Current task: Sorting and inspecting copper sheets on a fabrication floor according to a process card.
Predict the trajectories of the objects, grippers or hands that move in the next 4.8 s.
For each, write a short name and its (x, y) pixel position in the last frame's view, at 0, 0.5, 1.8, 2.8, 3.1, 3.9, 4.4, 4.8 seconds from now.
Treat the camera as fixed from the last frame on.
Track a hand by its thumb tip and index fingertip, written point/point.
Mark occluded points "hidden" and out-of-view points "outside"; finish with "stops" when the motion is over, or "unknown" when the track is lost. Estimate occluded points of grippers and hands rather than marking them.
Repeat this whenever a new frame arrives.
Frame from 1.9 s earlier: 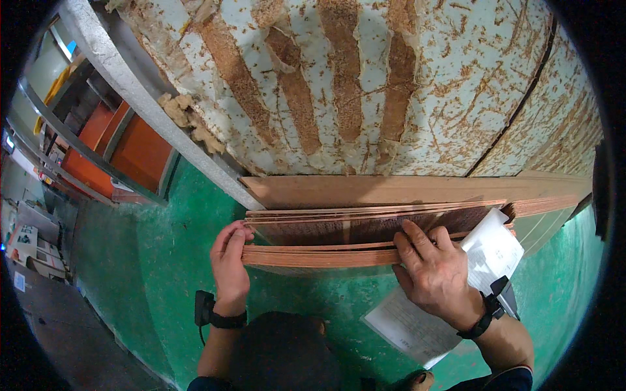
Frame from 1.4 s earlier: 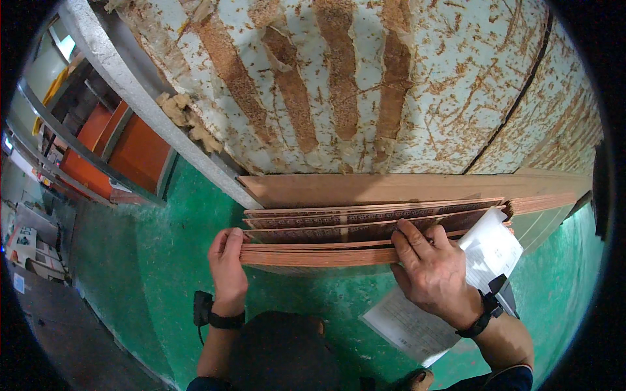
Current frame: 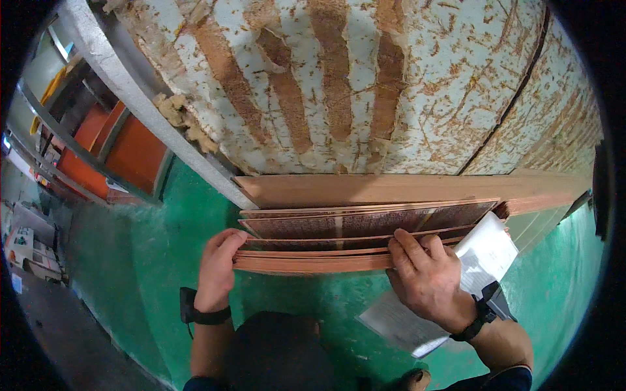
stack of patterned copper panels: (340, 247) (339, 245) (357, 244) (424, 227) (424, 227) hidden hidden hidden
white paper process card: (421, 321) (422, 319) (463, 275) (496, 296) (513, 315) hidden hidden hidden
left hand: (242, 234)/(249, 236) (240, 227)/(242, 222) (230, 218)/(237, 224) (213, 223)/(216, 210) (446, 328)/(433, 271) unknown
right hand: (400, 269)/(396, 243) (399, 269)/(395, 239) (398, 269)/(395, 238) (449, 257)/(460, 230) (538, 190)/(541, 191) unknown

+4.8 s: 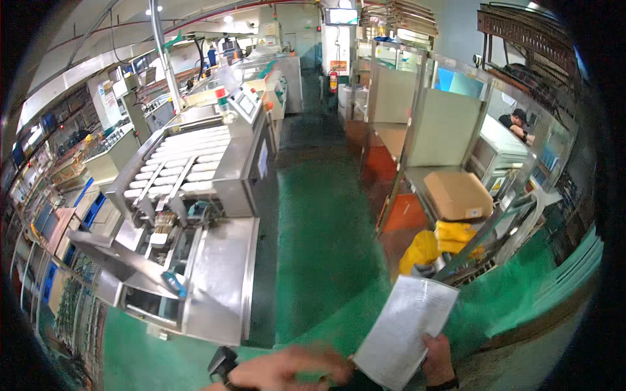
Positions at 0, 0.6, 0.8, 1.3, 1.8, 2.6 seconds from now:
white paper process card: (406, 332) (378, 198) (376, 179) (377, 151) (371, 143) (377, 157)
left hand: (324, 389)/(346, 372) (347, 184)/(357, 203) (328, 112)/(337, 118) (331, 76)/(347, 75) (354, 105)/(360, 110) (364, 133)/(364, 133)
right hand: (421, 337)/(417, 328) (384, 198)/(380, 200) (379, 180)/(376, 182) (377, 149)/(376, 151) (367, 143)/(368, 148) (371, 156)/(371, 161)

